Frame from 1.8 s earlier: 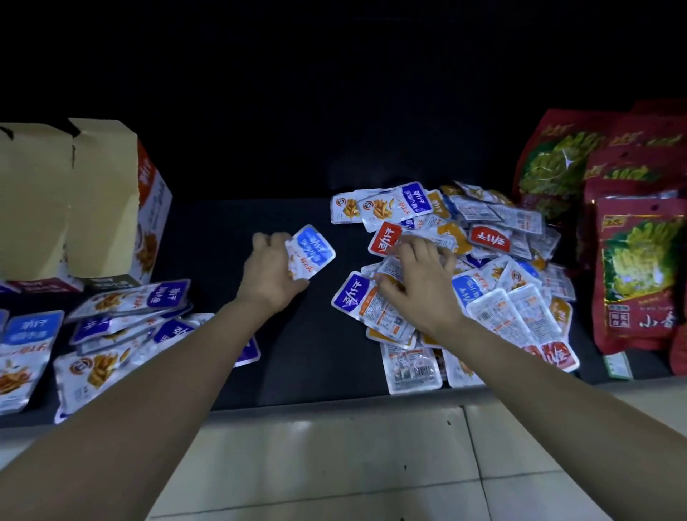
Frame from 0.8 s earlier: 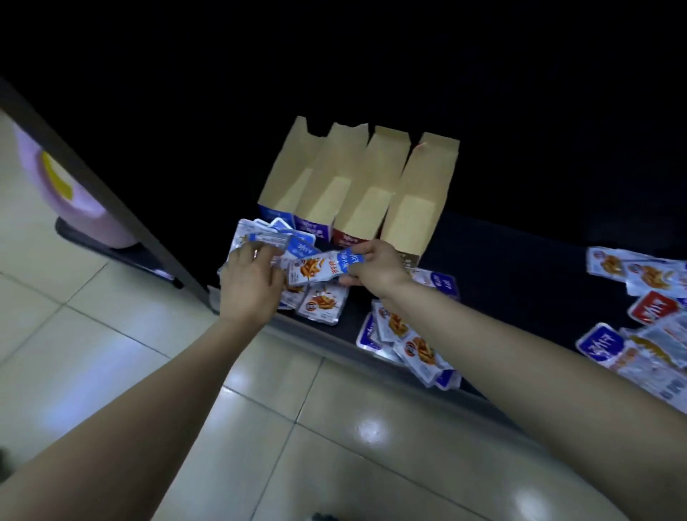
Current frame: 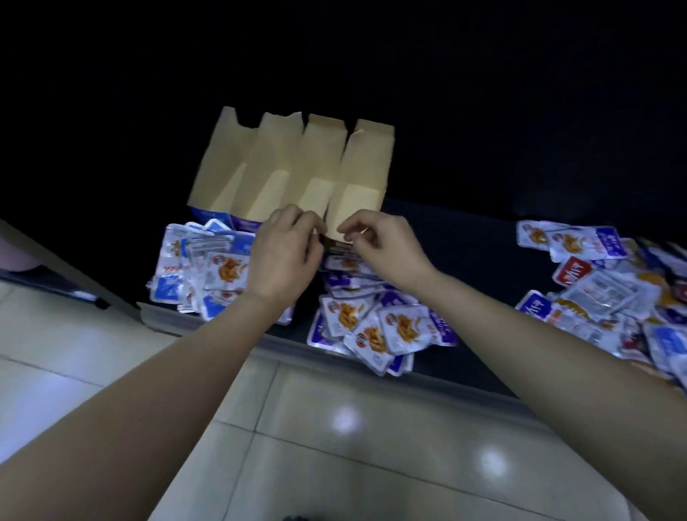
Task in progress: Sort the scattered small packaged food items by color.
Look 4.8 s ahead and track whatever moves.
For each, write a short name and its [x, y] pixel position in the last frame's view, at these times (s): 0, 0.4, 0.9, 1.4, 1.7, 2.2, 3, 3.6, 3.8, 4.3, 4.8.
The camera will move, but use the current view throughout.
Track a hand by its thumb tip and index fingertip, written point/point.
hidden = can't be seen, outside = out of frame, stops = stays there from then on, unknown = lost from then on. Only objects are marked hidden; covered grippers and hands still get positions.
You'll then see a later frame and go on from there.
purple and white snack packet: [551, 317] [538, 314] [563, 303] [571, 318] [553, 310] [424, 297] [386, 282] [429, 248] stops
bunch of blue and white snack packets: [682, 341] [682, 341] [682, 341] [682, 341] [682, 341] [682, 341] [682, 341] [682, 341] [682, 341] [682, 341] [663, 343]
orange and white snack packet: hidden hidden hidden hidden hidden [581, 304] [581, 304] [544, 319] [539, 315] [461, 296] [438, 294]
left hand: [314, 237]/[318, 233] [515, 300]/[520, 280] [570, 297]/[552, 282] [589, 293]/[580, 284] [585, 290]/[569, 293] [394, 264]/[395, 262] [372, 257]/[371, 253] [557, 315]/[558, 287] [579, 332]/[562, 285] [557, 324]/[559, 280] [657, 340]/[640, 308]
right hand: [358, 237]/[339, 233] [543, 321]/[546, 284] [610, 326]/[593, 305] [595, 332]/[588, 306] [590, 319]/[572, 302] [449, 298]/[444, 282] [428, 283]/[422, 260] [578, 333]/[569, 305] [635, 324]/[628, 293] [649, 355]/[684, 313] [663, 366]/outside

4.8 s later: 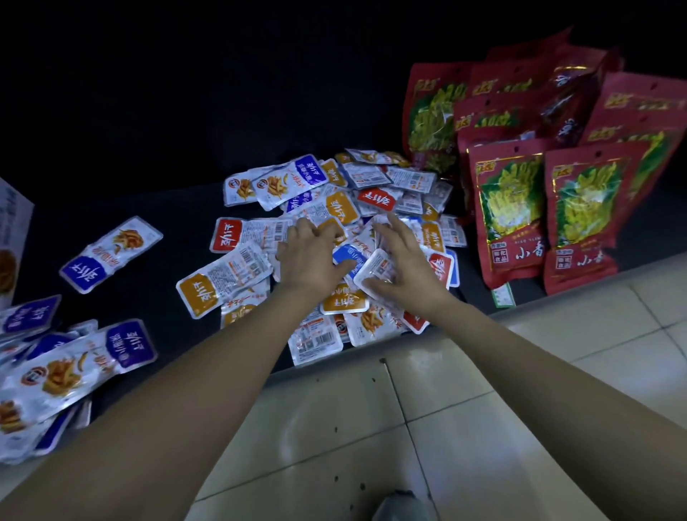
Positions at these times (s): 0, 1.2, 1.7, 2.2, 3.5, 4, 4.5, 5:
bunch of blue and white snack packets: [352, 258] [302, 231] [307, 255] [309, 266] [298, 254] [217, 271] [46, 270] outside
left hand: [353, 256]/[338, 229] [284, 240]/[287, 235] [295, 244]/[282, 231] [299, 251]/[285, 235] [250, 238]/[250, 230] [128, 266]/[132, 257] outside outside
right hand: [363, 277]/[374, 222] [312, 238]/[323, 225] [365, 250]/[387, 237] [365, 263]/[373, 234] [264, 241]/[295, 240] [122, 281]/[140, 264] outside outside

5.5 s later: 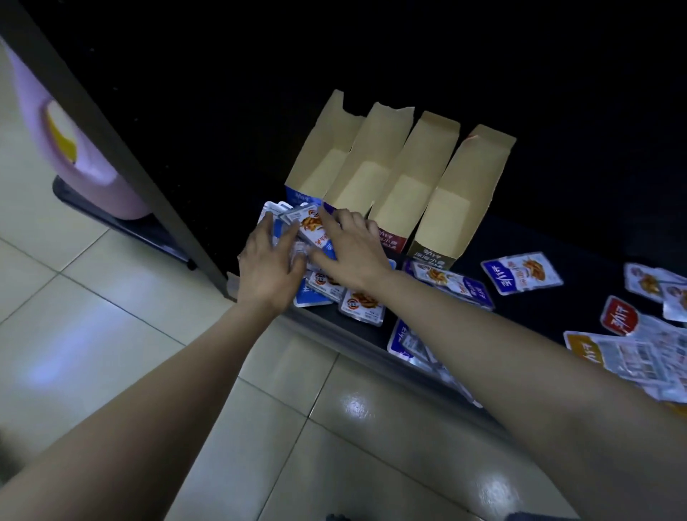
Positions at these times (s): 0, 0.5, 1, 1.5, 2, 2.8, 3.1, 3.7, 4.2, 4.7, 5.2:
purple and white snack packet: [522, 273] [522, 273] [533, 269] [576, 329] [502, 346] [496, 320] stops
bunch of blue and white snack packets: [311, 229] [294, 232] stops
orange and white snack packet: [612, 357] [612, 357] [612, 357] [612, 357] [612, 357] outside outside outside outside outside outside
orange and white snack packet: [635, 419] [635, 419] [635, 419] [635, 419] [635, 419] outside outside outside outside stops
red and white snack packet: [642, 327] [642, 327] [642, 327] [642, 327] [642, 327] [642, 327] [642, 327] [624, 300] [635, 302] stops
left hand: [301, 248]/[291, 216] [370, 225]/[373, 216] [560, 309]/[557, 273] [574, 340]/[576, 333] [521, 338]/[521, 321] [681, 433]/[658, 346] [684, 422]/[665, 340] [673, 367]/[667, 295] outside/[668, 322] [636, 375]/[650, 335] [636, 444]/[666, 409]
right hand: [310, 241]/[322, 205] [406, 239]/[396, 224] [631, 381]/[627, 329] [663, 410]/[645, 363] [608, 379]/[608, 332] outside outside outside outside outside outside

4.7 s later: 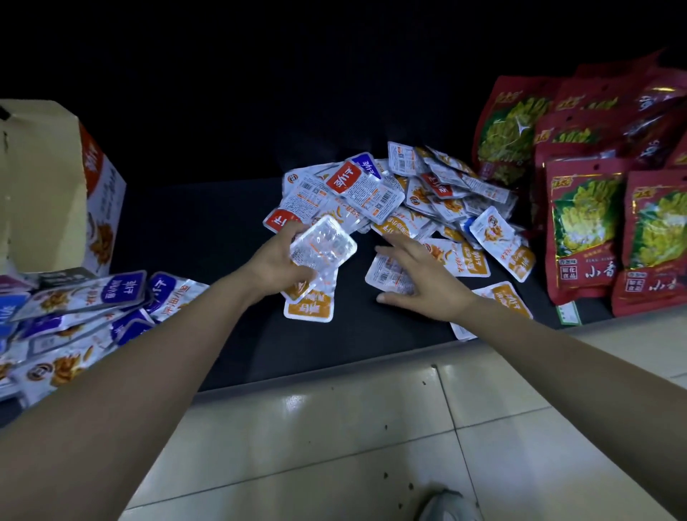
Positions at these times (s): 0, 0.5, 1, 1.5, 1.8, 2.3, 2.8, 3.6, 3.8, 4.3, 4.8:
orange and white snack packet: [320, 252] [326, 309] [327, 315] [327, 315] [313, 341] [279, 348] hidden hidden hidden hidden hidden
red and white snack packet: [392, 274] [406, 283] [389, 294] [367, 267] [367, 267] [367, 267] [354, 263] [362, 202] [351, 205] [306, 209] [248, 228]
red and white snack packet: [296, 208] [296, 208] [296, 208] [296, 208] [296, 208] [296, 208] [296, 208] [313, 218] [305, 223] [268, 217] [233, 217]
red and white snack packet: [364, 191] [364, 191] [364, 191] [364, 191] [364, 191] [364, 191] [364, 191] [344, 177] [340, 180] [288, 185] [220, 209]
orange and white snack packet: [494, 306] [494, 306] [479, 317] [453, 273] [327, 289] [313, 337] [317, 341] stops
left hand: [312, 275]/[313, 233] [324, 335]/[342, 288] [368, 303]/[382, 279] [332, 276]/[323, 254] [302, 327]/[306, 312] [258, 308]/[273, 275] [298, 272]/[307, 260] [316, 250]/[287, 217] [311, 245]/[285, 221] [261, 210]/[282, 217] [194, 233]/[190, 213]
right hand: [378, 295]/[377, 244] [412, 310]/[419, 258] [464, 317]/[469, 279] [445, 251]/[450, 254] [322, 270]/[322, 260] [316, 339]/[305, 305] [369, 271]/[368, 235] [361, 221]/[375, 196] [360, 212]/[370, 186] [306, 212]/[306, 202] [252, 227]/[247, 201]

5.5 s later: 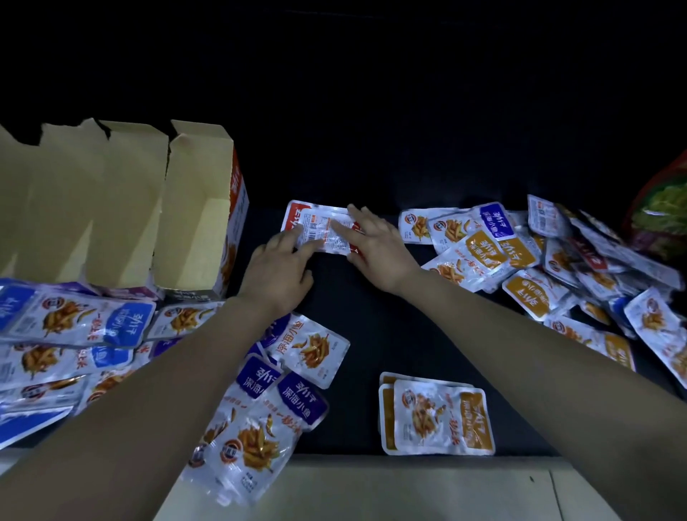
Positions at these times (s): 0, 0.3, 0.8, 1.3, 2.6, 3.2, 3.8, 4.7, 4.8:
red and white snack packet: [327, 231] [339, 239] [331, 238] stops
bunch of orange and white snack packets: [470, 261] [470, 261] [468, 272] [459, 265] [463, 332] [463, 392] [427, 373] [481, 386] [481, 386]
bunch of orange and white snack packets: [537, 292] [537, 292] [537, 299] [510, 310] [587, 354] [440, 372] [424, 405] stops
orange and white snack packet: hidden hidden hidden hidden [481, 290] [481, 290] [481, 290] [456, 296] [456, 294]
left hand: [311, 267]/[320, 232] [328, 267]/[336, 244] [463, 292]/[446, 247] [460, 277]/[443, 260] [453, 330]/[457, 319] [375, 308]/[394, 318] [434, 344]/[421, 360] [476, 300]/[476, 281] [473, 292]/[486, 279]
right hand: [349, 252]/[335, 217] [391, 259]/[383, 223] [519, 322]/[528, 277] [510, 320]/[505, 296] [586, 356]/[594, 321] [453, 374]/[433, 349] [445, 387]/[440, 331] [546, 348]/[541, 317] [543, 343]/[534, 325]

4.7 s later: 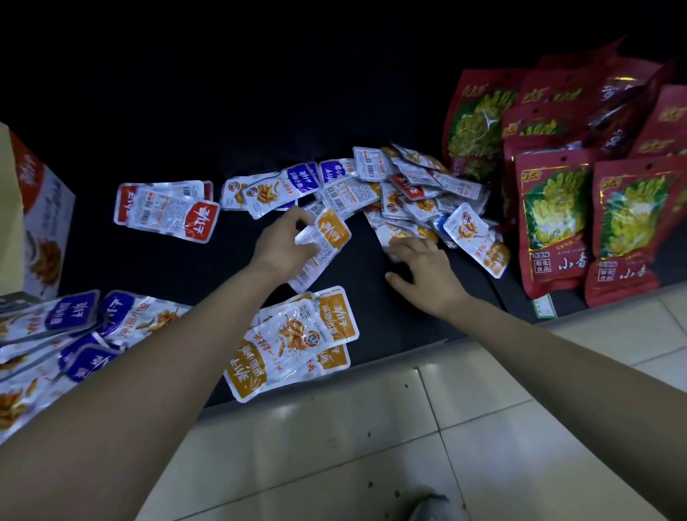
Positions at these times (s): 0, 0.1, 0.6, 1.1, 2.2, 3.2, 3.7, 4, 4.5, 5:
orange and white snack packet: [319, 247] [315, 245] [291, 260] [290, 294] hidden hidden hidden hidden hidden [297, 288]
orange and white snack packet: [477, 240] [477, 240] [477, 240] [477, 240] [425, 279] [396, 273] [415, 236] [308, 236] [271, 287] [281, 317]
orange and white snack packet: [395, 238] [395, 238] [395, 238] [395, 238] [364, 249] [387, 308] [378, 247] [279, 255] [270, 303] [262, 329]
left hand: [318, 243]/[313, 226] [308, 236]/[315, 222] [264, 259]/[274, 237] [276, 270]/[276, 289] [366, 264]/[360, 225] [335, 283]/[323, 268] [298, 290]/[293, 272] [250, 285]/[265, 279] [257, 281]/[260, 255] [301, 237]/[303, 223]
right hand: [388, 272]/[384, 247] [382, 268]/[377, 255] [324, 246]/[304, 239] [318, 274]/[306, 271] [423, 273]/[431, 272] [389, 293]/[406, 273] [403, 244]/[409, 232] [309, 241]/[309, 228] [284, 278]/[267, 260] [399, 209]/[415, 163]

